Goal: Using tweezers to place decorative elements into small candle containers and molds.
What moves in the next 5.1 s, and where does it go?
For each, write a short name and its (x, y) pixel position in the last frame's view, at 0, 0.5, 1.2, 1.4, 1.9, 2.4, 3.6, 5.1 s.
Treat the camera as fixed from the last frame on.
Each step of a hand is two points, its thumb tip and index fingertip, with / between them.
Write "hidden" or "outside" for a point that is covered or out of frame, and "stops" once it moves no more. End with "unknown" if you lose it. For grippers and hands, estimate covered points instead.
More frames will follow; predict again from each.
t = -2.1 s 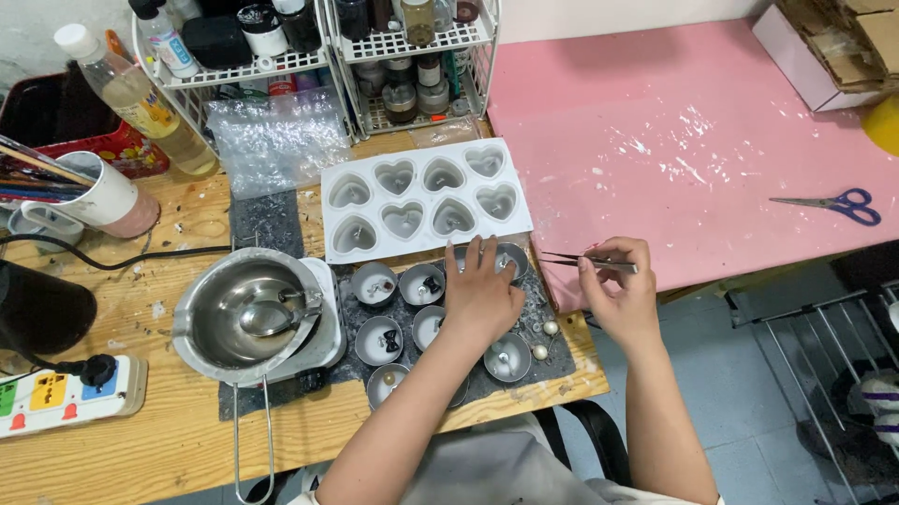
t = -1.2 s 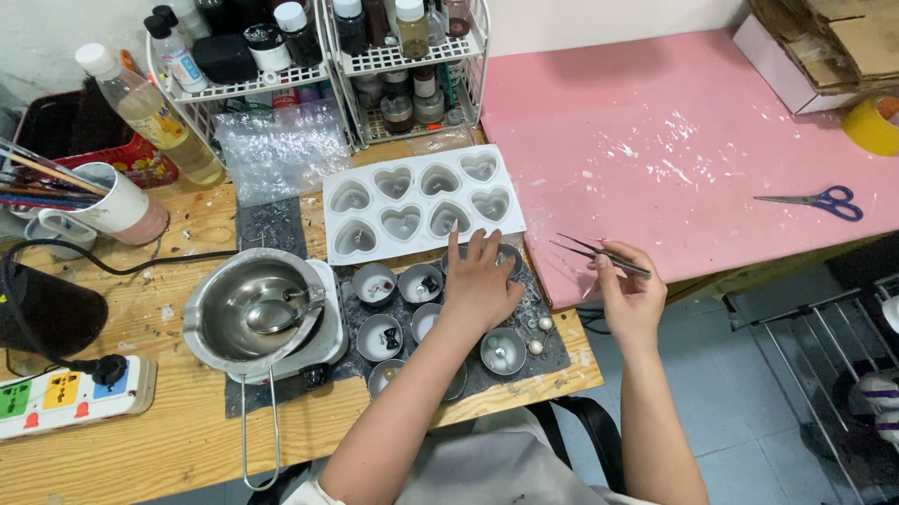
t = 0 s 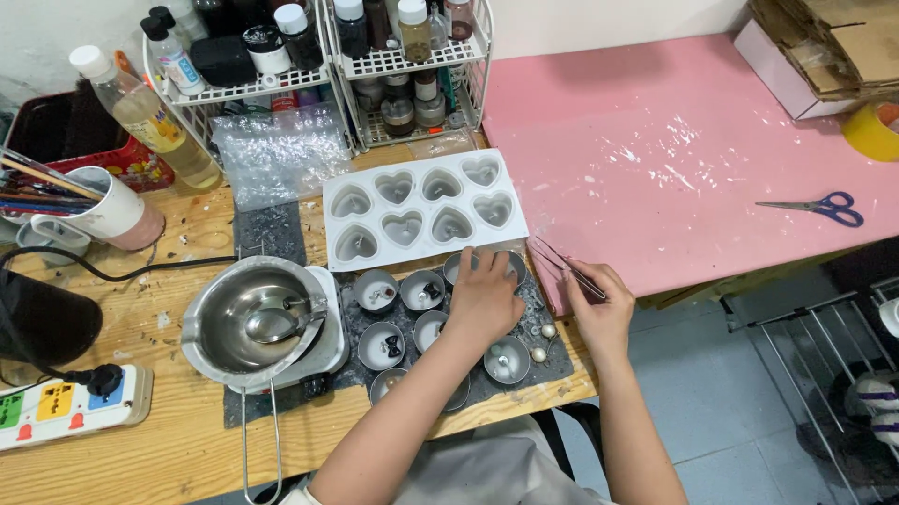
metal tweezers: (569, 269) (567, 266) (544, 272) stops
left hand: (516, 300)/(507, 282) (512, 297)/(506, 281) (497, 311)/(478, 267) (498, 312)/(478, 275) (528, 375)/(513, 317) (510, 394)/(508, 340) (509, 397)/(508, 341) (531, 373)/(500, 335)
right hand: (567, 275)/(572, 260) (563, 271)/(572, 257) (502, 292)/(510, 242) (510, 285)/(528, 238) (529, 299)/(540, 261) (541, 363)/(548, 341) (563, 322)/(584, 323) (525, 318)/(535, 307)

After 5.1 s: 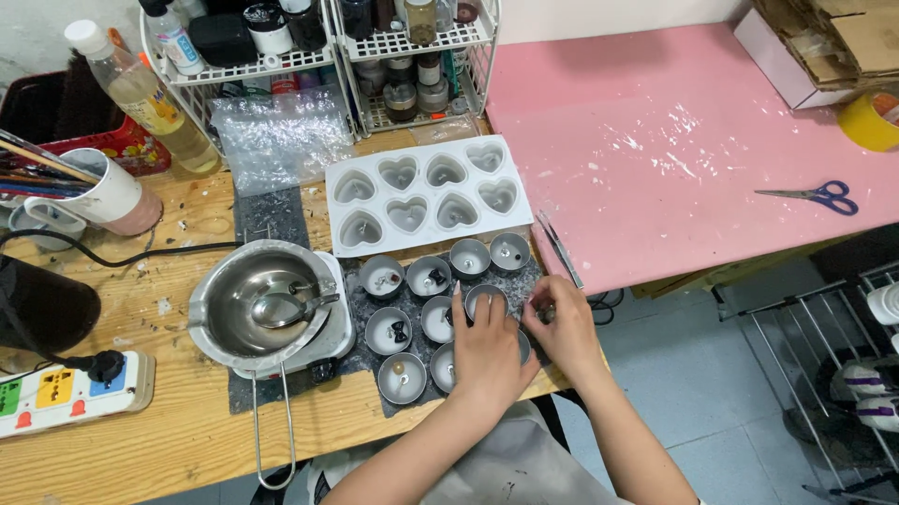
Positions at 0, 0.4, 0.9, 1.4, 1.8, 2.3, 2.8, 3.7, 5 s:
left hand: (533, 358)/(501, 321) (530, 356)/(497, 333) (532, 361)/(504, 316) (530, 356)/(504, 317) (531, 356)/(505, 314) (538, 359)/(510, 308) (576, 411)/(555, 357) (544, 364)/(523, 327) (482, 359)/(481, 332)
right hand: (525, 304)/(536, 293) (561, 293)/(577, 288) (527, 320)/(537, 301) (524, 319)/(536, 307) (533, 316)/(554, 310) (529, 322)/(534, 311) (529, 320)/(539, 309) (531, 326)/(537, 312) (529, 365)/(542, 325)

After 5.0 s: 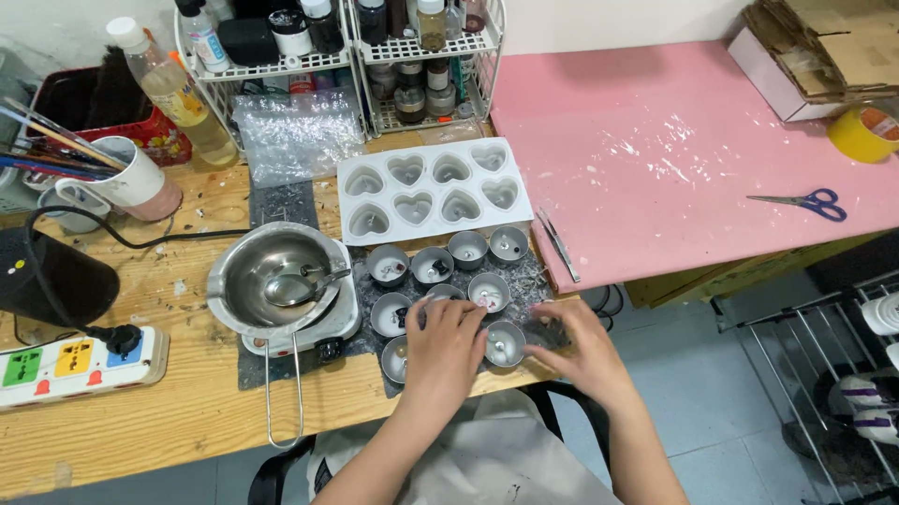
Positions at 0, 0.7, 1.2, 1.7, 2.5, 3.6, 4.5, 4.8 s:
metal tweezers: (559, 245) (559, 245) (559, 245) (559, 245) (559, 245) (558, 293) (537, 307) (550, 299)
left hand: (484, 337)/(483, 310) (506, 399)/(491, 362) (489, 427)/(482, 394) (441, 292)/(430, 263) (432, 289)/(433, 269) (428, 304)/(427, 304) (408, 336)/(410, 315) (430, 328)/(425, 316)
right hand: (529, 345)/(542, 307) (496, 357)/(522, 312) (521, 331)/(548, 300) (465, 266)/(478, 228) (547, 230)/(556, 207) (544, 296)/(543, 280) (525, 311)/(526, 297) (542, 299)/(542, 284)

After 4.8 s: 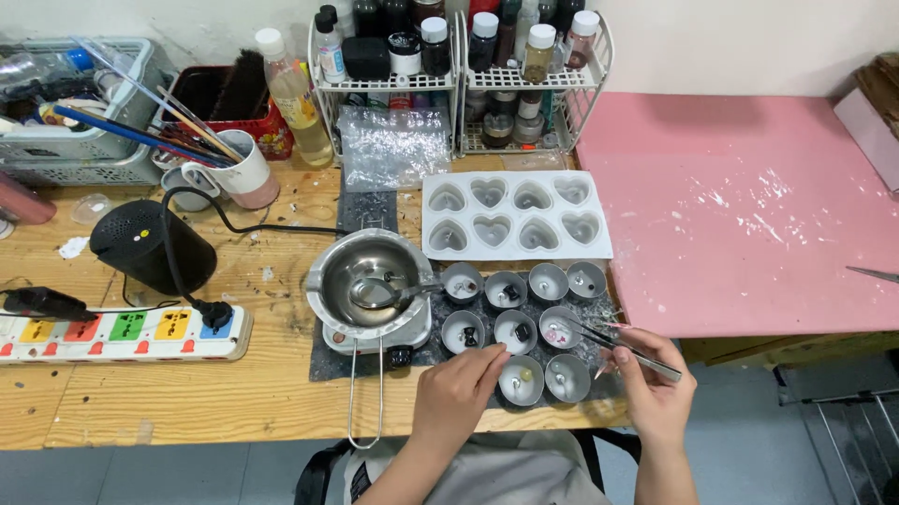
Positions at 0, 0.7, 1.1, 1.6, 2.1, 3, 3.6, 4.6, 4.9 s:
metal tweezers: (627, 352) (598, 218) (530, 214) (529, 216) (520, 233) (475, 228) (474, 221) (477, 224) (476, 236)
left hand: (503, 362)/(499, 350) (530, 293)/(497, 259) (527, 299)/(493, 260) (531, 298)/(495, 261) stops
right hand: (617, 350)/(619, 335) (592, 227)/(597, 214) (529, 220)/(538, 208) (528, 221)/(535, 211) (521, 241)/(519, 230) (475, 236)/(468, 222) (475, 227)/(481, 211) (479, 232)/(481, 217) (478, 245)/(477, 231)

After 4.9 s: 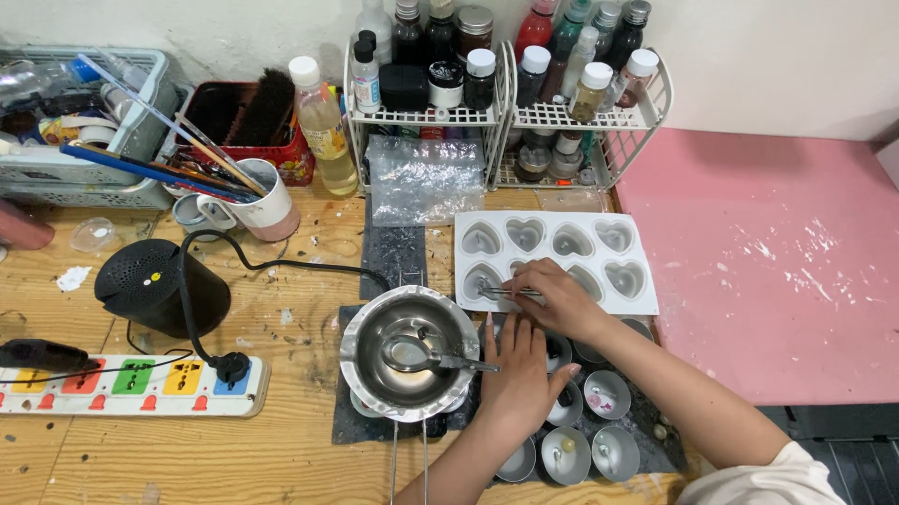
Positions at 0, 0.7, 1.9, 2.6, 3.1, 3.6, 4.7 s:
metal tweezers: (513, 292) (621, 277) (610, 242) (603, 236) (559, 228) (603, 211) (645, 238)
right hand: (513, 300)/(515, 287) (616, 284)/(640, 262) (603, 245)/(624, 236) (601, 238)/(626, 225) (556, 232)/(575, 220) (597, 218)/(623, 201) (640, 239)/(663, 229)

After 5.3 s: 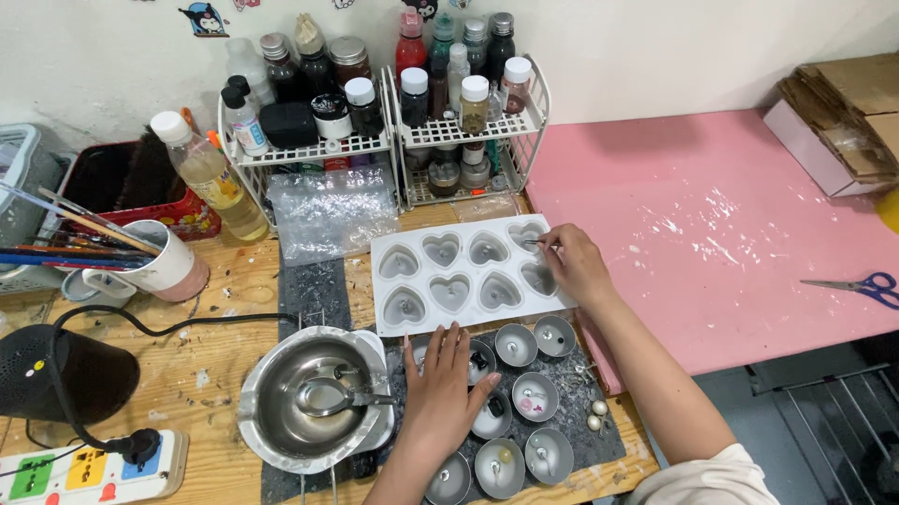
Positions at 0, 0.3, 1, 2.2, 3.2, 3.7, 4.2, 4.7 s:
metal tweezers: (542, 243) (546, 241) (539, 246) (573, 282) (578, 281) (583, 281) (588, 279) (633, 272)
left hand: (495, 377)/(459, 333) (496, 378)/(460, 332) (495, 378)/(461, 334) (494, 378)/(460, 334) (524, 302)/(524, 293) (529, 287)/(532, 279) (534, 290)/(535, 280) (517, 337)/(518, 314)
right hand: (542, 246)/(552, 240) (543, 247)/(553, 237) (545, 257)/(539, 241) (577, 289)/(592, 273) (582, 285)/(604, 275) (584, 281)/(607, 274) (589, 278)/(616, 273) (632, 280)/(640, 267)

